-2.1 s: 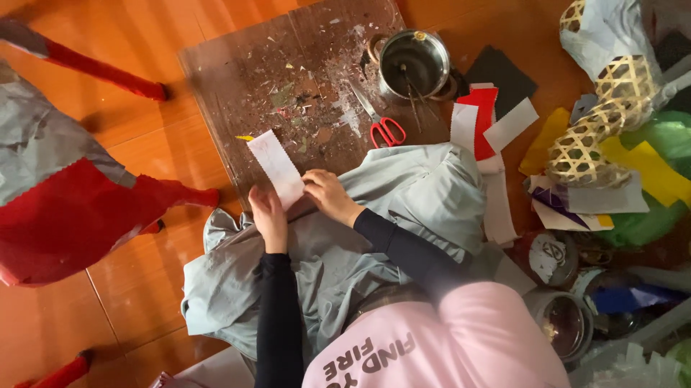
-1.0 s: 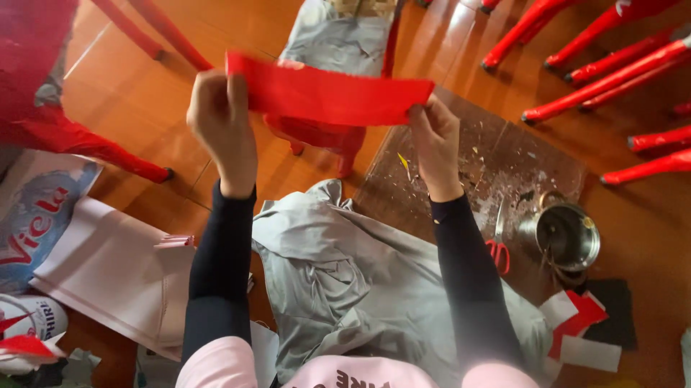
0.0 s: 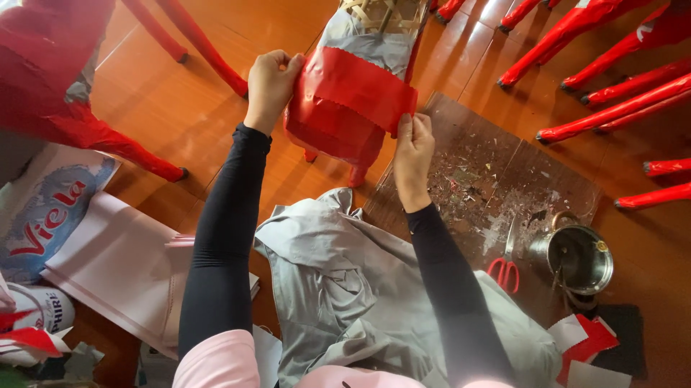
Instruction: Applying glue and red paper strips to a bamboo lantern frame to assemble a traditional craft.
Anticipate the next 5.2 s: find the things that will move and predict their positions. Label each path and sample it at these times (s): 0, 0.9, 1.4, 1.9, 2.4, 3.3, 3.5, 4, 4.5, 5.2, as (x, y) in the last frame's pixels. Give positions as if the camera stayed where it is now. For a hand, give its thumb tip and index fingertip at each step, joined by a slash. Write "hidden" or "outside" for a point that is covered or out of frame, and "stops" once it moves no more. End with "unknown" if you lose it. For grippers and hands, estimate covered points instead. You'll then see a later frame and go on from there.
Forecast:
red paper strip with white back: (356, 84) (348, 80) (347, 86) (338, 71) stops
bunch of loose red and white paper strips: (583, 339) (583, 339) (583, 339) (583, 339) (583, 339) (583, 339) (583, 339) (586, 357) (565, 348) (571, 349)
left hand: (299, 52)/(292, 66) (281, 64)/(290, 56) (286, 83)/(304, 69) (272, 141)/(279, 149) (414, 234)/(415, 232) (403, 238)/(397, 238) (403, 238)/(399, 237) (400, 239)/(393, 238) stops
right hand: (405, 115)/(395, 128) (400, 115)/(412, 95) (384, 127)/(393, 105) (408, 211)/(419, 198) (552, 335)/(553, 327) (527, 384)/(526, 386) outside outside outside (545, 344)/(571, 359)

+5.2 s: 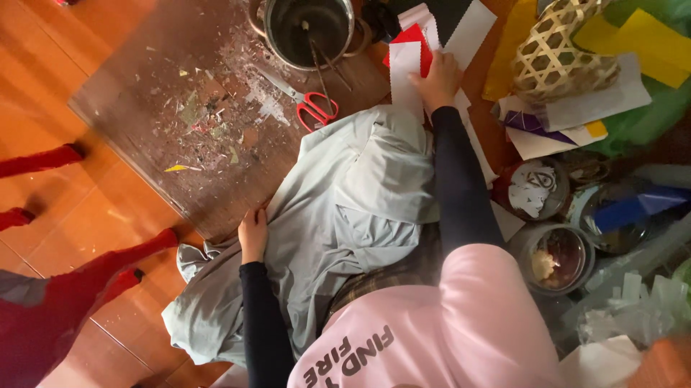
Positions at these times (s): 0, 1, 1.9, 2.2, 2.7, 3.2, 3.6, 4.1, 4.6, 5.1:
bunch of loose red and white paper strips: (412, 65) (419, 68) (430, 72) (443, 17) (232, 204) (201, 248) (228, 278) (238, 273) (231, 250) (208, 249)
left hand: (260, 209)/(261, 208) (260, 209)/(260, 209) (257, 214)/(255, 215) (253, 211)/(252, 210) (195, 238)/(209, 225) (204, 252)/(198, 227) (152, 271)/(125, 255) (222, 264)/(208, 237) (198, 254)/(191, 241) (208, 243)/(201, 232)
right hand: (412, 72)/(433, 50) (408, 46)/(404, 30) (469, 53)/(473, 49) (480, 10)/(484, 6) (277, 182)/(263, 186) (259, 233)/(244, 240) (268, 238)/(256, 244) (256, 218)/(229, 207) (269, 182)/(250, 174) (242, 208)/(235, 204)

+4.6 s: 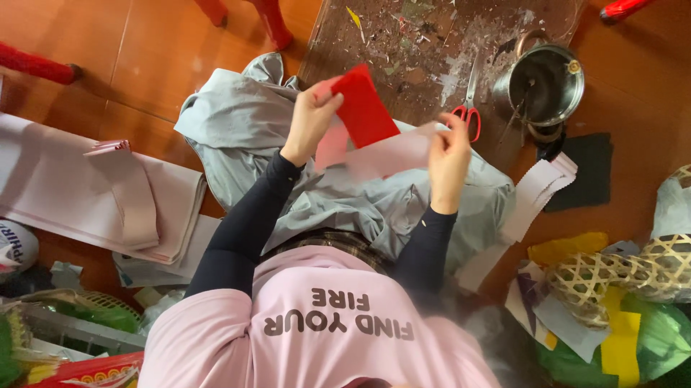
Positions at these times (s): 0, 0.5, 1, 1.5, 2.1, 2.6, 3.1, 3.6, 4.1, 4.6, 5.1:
bunch of loose red and white paper strips: (369, 129) (367, 109) (384, 117) (389, 119) (368, 95) (356, 47) (336, 49) (346, 45) stops
small stack of white-backed red paper strips: hidden hidden hidden hidden hidden hidden hidden (540, 221) (538, 220) (605, 221) (445, 129)
left hand: (342, 95)/(349, 81) (357, 101)/(362, 89) (369, 123)/(380, 98) (380, 130)/(391, 120) (357, 74)/(340, 36) (343, 84)/(341, 63) (317, 85)/(313, 74) (392, 148)/(388, 142) (399, 146)/(403, 140) (396, 142)/(398, 134) (408, 145)/(416, 127)
right hand: (438, 136)/(442, 116) (418, 126)/(418, 116) (402, 118)/(401, 109) (398, 126)/(396, 110) (374, 110)/(387, 86) (383, 77)/(411, 39) (562, 217)/(554, 219) (524, 258)/(515, 263) (517, 247)/(513, 250) (568, 248)/(577, 252) (489, 112)/(494, 105)

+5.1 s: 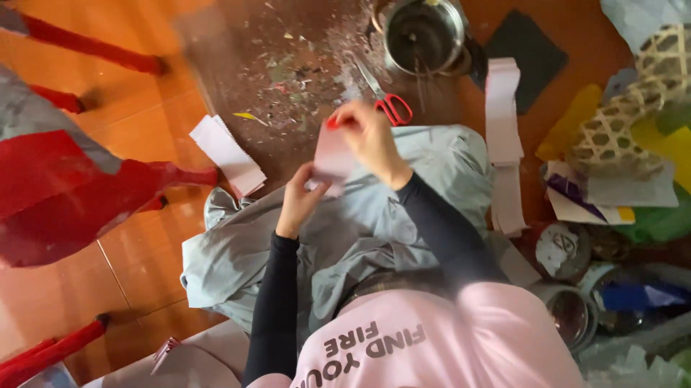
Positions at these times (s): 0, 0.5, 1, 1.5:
small stack of white-backed red paper strips: (335, 156) (316, 122) (308, 121) (308, 122)
thin glue brush stick: (418, 75) (436, 54) (407, 62) (408, 56)
left hand: (328, 183)/(323, 165) (311, 155)/(304, 148) (318, 150)/(288, 146) (300, 155)/(296, 152)
right hand: (344, 126)/(339, 122) (438, 89)/(441, 67) (407, 96)/(403, 83) (414, 92)/(403, 89)

